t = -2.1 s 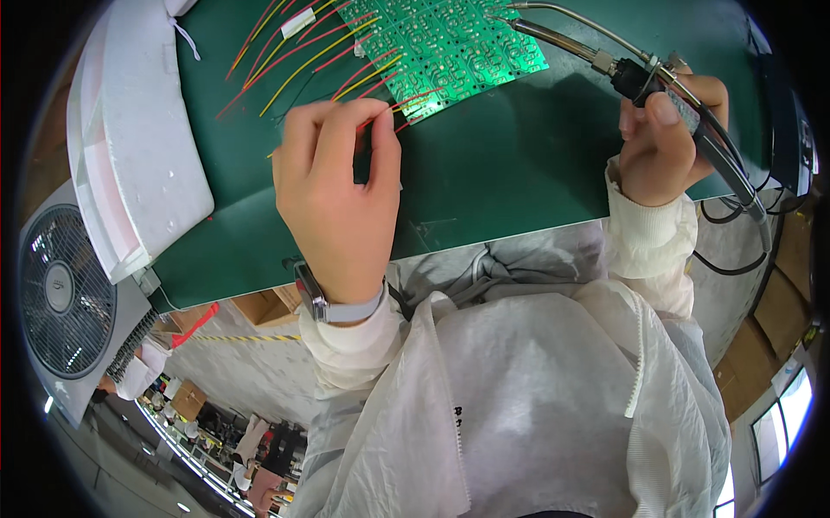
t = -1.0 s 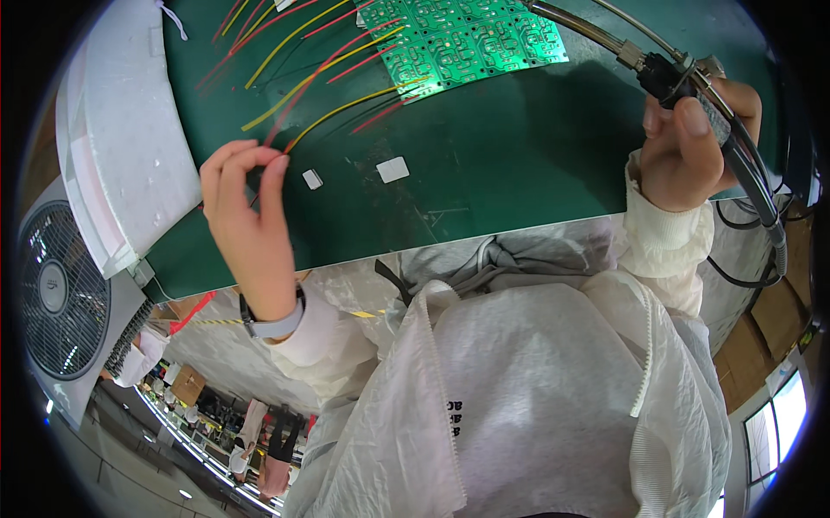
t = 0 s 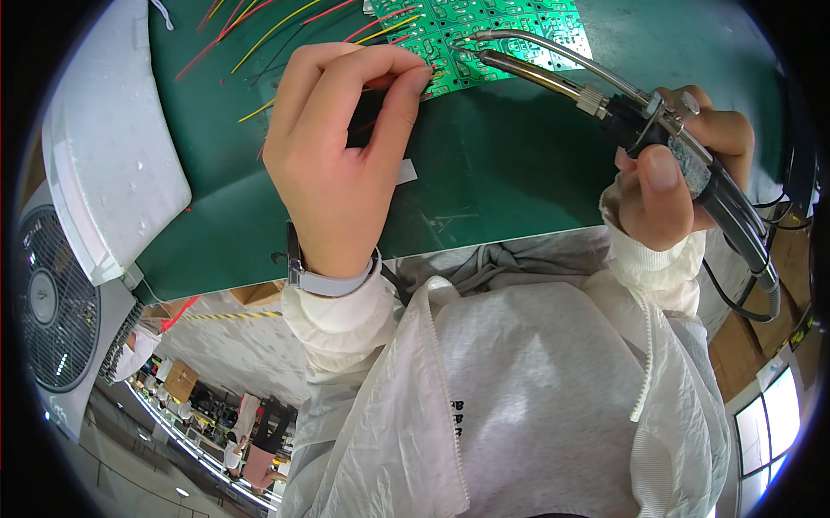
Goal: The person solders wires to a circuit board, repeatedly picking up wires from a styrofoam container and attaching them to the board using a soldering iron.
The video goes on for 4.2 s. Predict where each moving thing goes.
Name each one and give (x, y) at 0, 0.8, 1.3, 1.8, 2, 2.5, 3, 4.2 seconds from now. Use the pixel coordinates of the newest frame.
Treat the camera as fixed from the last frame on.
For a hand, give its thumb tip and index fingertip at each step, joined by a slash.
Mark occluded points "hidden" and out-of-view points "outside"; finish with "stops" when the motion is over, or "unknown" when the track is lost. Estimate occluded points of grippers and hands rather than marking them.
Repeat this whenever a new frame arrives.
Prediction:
soldering iron with solder feeder: (633, 126) (616, 118) (608, 115) (613, 109) (613, 107) (687, 42) hidden hidden
green circuit board: (493, 32) (493, 32) (493, 32) (493, 32) (493, 32) (493, 32) outside (473, 6)
red wire: (373, 85) (379, 83) (379, 83) (387, 80) (388, 80) (388, 80) hidden (371, 166)
left hand: (415, 77)/(407, 64) (413, 77)/(410, 61) (411, 77)/(407, 61) (422, 77)/(420, 61) (426, 78)/(422, 60) (416, 82)/(410, 72) (433, 96)/(413, 72) (110, 123)/(110, 123)
right hand: (658, 153)/(682, 120) (641, 140)/(668, 110) (635, 133)/(657, 111) (635, 128)/(660, 92) (640, 126)/(659, 90) (716, 83)/(720, 58) unknown

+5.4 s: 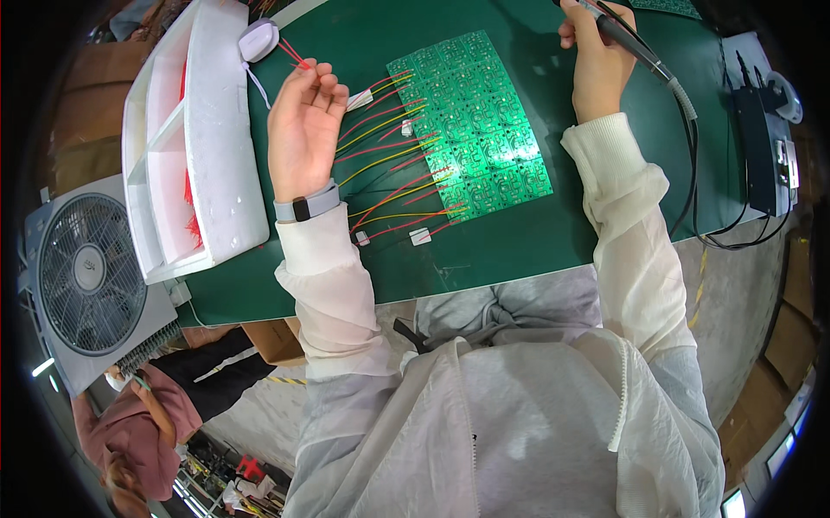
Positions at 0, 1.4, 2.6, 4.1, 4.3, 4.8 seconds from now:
soldering iron with solder feeder: (613, 27) (554, 37) (537, 70) (527, 75) (519, 74) (516, 71)
red wire: (294, 52) (340, 56) (409, 77) (396, 89) stops
red wire: (289, 54) (351, 71) (353, 68) (369, 54) (366, 55) hidden
left hand: (303, 75)/(308, 67) (329, 75)/(329, 68) (420, 79)/(418, 71) (419, 77)/(413, 69) (416, 78)/(410, 69) (424, 79)/(418, 70)
right hand: (571, 2)/(583, 10) (528, 29)/(555, 33) (542, 65)/(559, 64) (527, 65)/(563, 74) (520, 68)/(561, 79) (511, 66)/(552, 74)

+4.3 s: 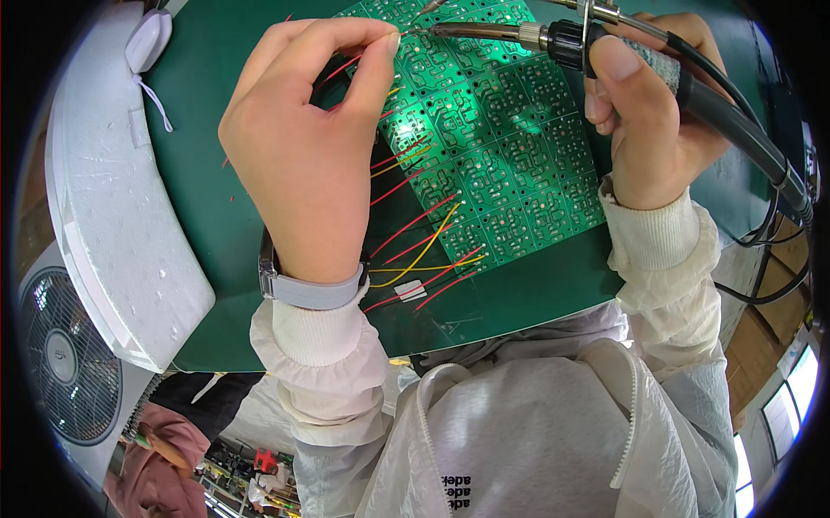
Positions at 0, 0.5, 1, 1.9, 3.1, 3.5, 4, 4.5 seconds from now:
soldering iron with solder feeder: (577, 45) (576, 40) (641, 29) (636, 114) (616, 124) (614, 121) (616, 126) (611, 118)
red wire: (288, 19) hidden hidden (393, 117) stops
left hand: (381, 44)/(370, 31) (395, 44)/(383, 30) (365, 36)/(353, 23) (408, 94)/(402, 86) (407, 106)/(396, 99) (404, 102)/(394, 95) (412, 104)/(401, 97) (418, 105)/(411, 96)
right hand: (593, 39)/(640, 64) (578, 33)/(631, 55) (698, 47)/(671, 26) (678, 130)/(675, 112) (655, 139)/(661, 116) (646, 134)/(660, 118) (651, 141)/(661, 119) (651, 138)/(661, 107)

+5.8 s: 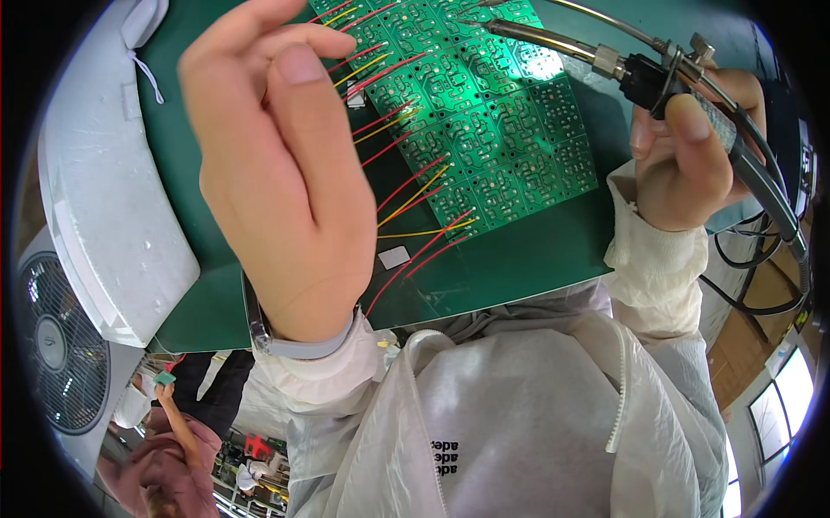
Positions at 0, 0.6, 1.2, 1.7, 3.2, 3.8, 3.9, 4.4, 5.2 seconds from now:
soldering iron with solder feeder: (652, 84) (644, 141) (611, 140) (606, 133) (597, 146) (590, 143) (603, 141) stops
red wire: (379, 75) (419, 105) (382, 129) (380, 124) (390, 125) stops
left hand: (334, 37)/(313, 9) (404, 119)/(405, 91) (413, 102)/(402, 95) (408, 99)/(398, 92) (414, 108)/(408, 101) (418, 104)/(416, 103) (420, 104)/(418, 103) stops
right hand: (698, 112)/(692, 78) (674, 165)/(682, 142) (629, 166)/(657, 134) (624, 154)/(654, 129) (606, 164)/(636, 144) (596, 166)/(633, 135) (614, 167)/(642, 137) (605, 163)/(640, 139) (607, 166)/(642, 141)

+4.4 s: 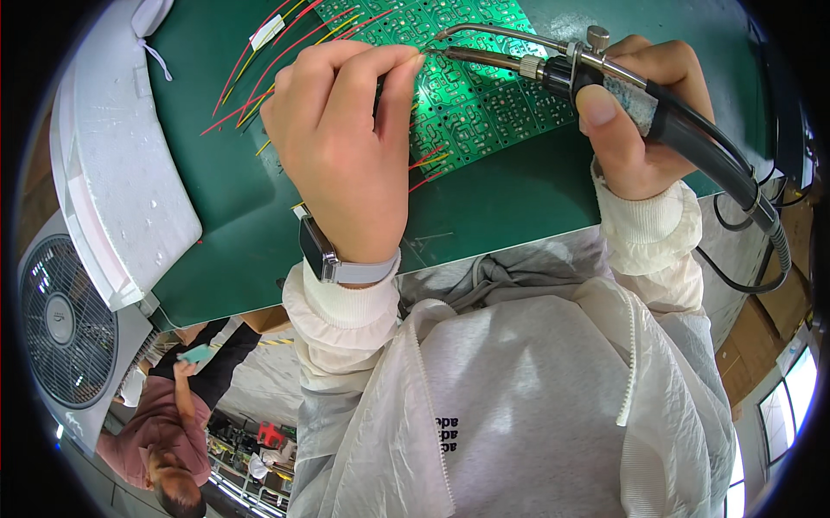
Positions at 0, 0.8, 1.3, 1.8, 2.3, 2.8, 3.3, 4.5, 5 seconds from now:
soldering iron with solder feeder: (573, 78) (575, 81) (571, 82) (669, 16) (666, 0) outside (654, 1) hidden hidden
green circuit board: (456, 69) (456, 69) (456, 69) (456, 69) (415, 17) stops
red wire: (381, 80) (383, 80) (386, 78) (318, 63) stops
left hand: (411, 61)/(403, 58) (413, 61)/(405, 58) (416, 58)/(408, 52) (409, 71)/(397, 54) (434, 130)/(423, 75) (114, 162)/(112, 157) (111, 170)/(110, 163) (92, 164)/(106, 168) (93, 170)/(109, 158)
right hand: (580, 96)/(618, 78) (582, 99)/(620, 81) (580, 99)/(618, 77) (644, 16)/(660, 16) (651, 3)/outside (650, 2)/outside (630, 2)/outside unknown

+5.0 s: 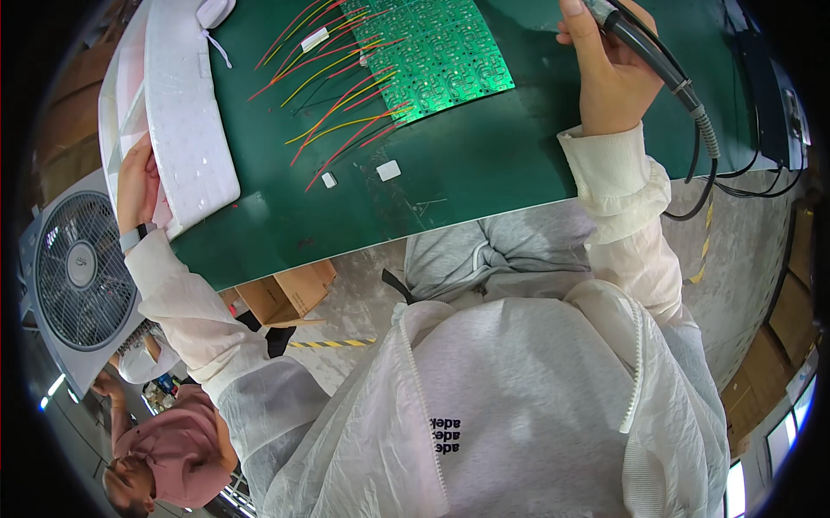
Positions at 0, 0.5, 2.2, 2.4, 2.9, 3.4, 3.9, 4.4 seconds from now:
soldering iron with solder feeder: hidden (605, 19) (533, 78) (533, 78) (532, 78) (532, 82) (528, 83) (573, 72)
red wire: hidden (287, 84) (391, 86) (390, 86) (392, 84) (395, 83) (390, 85) (398, 76)
left hand: (145, 136)/(161, 130) (272, 86)/(274, 76) (414, 83)/(402, 79) (412, 82)/(403, 78) (410, 78)/(402, 77) (417, 78)/(408, 79) (420, 78)/(411, 77) (382, 76)/(380, 48)

